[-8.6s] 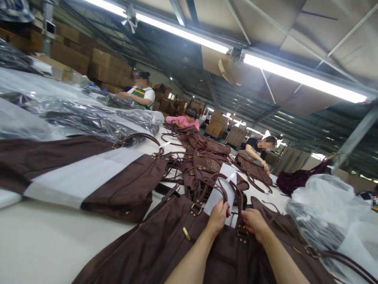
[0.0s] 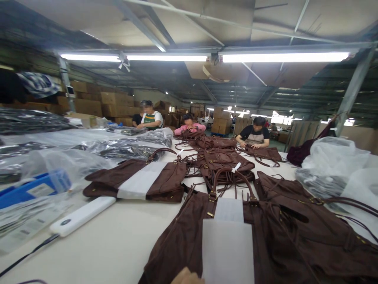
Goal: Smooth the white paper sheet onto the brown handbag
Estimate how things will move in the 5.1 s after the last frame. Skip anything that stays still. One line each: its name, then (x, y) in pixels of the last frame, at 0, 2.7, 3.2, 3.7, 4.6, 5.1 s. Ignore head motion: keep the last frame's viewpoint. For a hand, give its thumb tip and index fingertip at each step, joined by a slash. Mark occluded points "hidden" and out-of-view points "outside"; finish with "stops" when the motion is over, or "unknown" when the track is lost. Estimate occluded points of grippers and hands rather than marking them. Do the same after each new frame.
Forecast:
white paper sheet: hidden hidden hidden (230, 238) (229, 231) (228, 229)
clear tape piece: hidden hidden outside outside (240, 229) (240, 222)

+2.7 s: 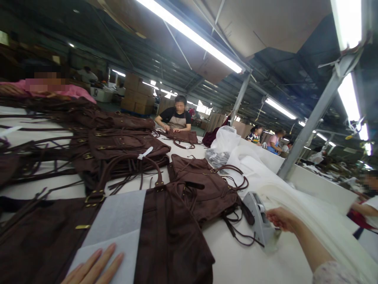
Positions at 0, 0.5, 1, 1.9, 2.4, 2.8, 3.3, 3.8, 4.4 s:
white paper sheet: hidden hidden (104, 276) (104, 266) (105, 263) (101, 266) (107, 263) (109, 262) (106, 265)
clear tape piece: hidden (279, 237) (236, 241) (127, 250) (131, 239) (123, 254) (127, 253) (134, 246) (125, 250)
right hand: (266, 214)/(270, 220) (284, 241)/(290, 251) (199, 238)/(197, 241) (131, 237)/(129, 244) (129, 231)/(135, 234) (130, 238)/(134, 240) (128, 242)/(130, 248) (136, 231)/(136, 234) (130, 241)/(138, 241)

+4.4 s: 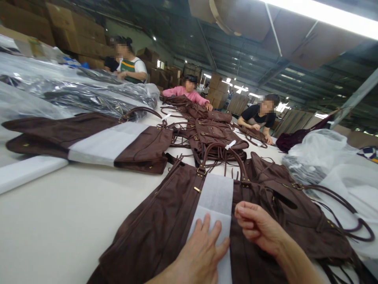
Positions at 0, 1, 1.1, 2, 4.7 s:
white paper sheet: (214, 215) (213, 213) (213, 213) (212, 211) (216, 201)
clear tape piece: (233, 215) (227, 213) (227, 214) (227, 205) (227, 205)
left hand: (223, 270)/(231, 238) (222, 270)/(231, 237) (223, 270)/(232, 238) (208, 265)/(231, 235) (212, 230)/(217, 213)
right hand: (238, 211)/(240, 214) (226, 206)/(228, 200) (227, 203)/(231, 196) (234, 195)/(233, 186) outside

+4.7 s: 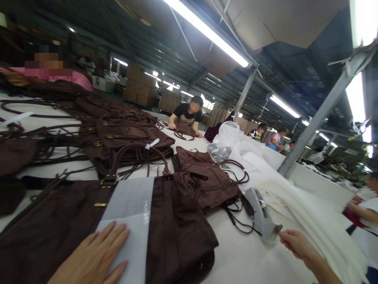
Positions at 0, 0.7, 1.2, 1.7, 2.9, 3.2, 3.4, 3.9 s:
white paper sheet: (128, 221) (122, 241) (126, 238) stops
clear tape piece: (278, 235) (97, 238) (95, 245) (98, 248) (109, 237) (110, 234) (107, 241) (104, 244)
left hand: (120, 258)/(130, 235) outside/(126, 258) outside/(127, 259) outside/(132, 259) outside/(130, 257) outside/(130, 257) outside/(129, 256) outside/(126, 259)
right hand: (279, 237)/(286, 246) (109, 232)/(111, 226) (102, 236)/(105, 233) (104, 234)/(108, 232) (114, 220)/(116, 224) (113, 218)/(116, 217) (110, 233)/(115, 222) (101, 246)/(110, 224)

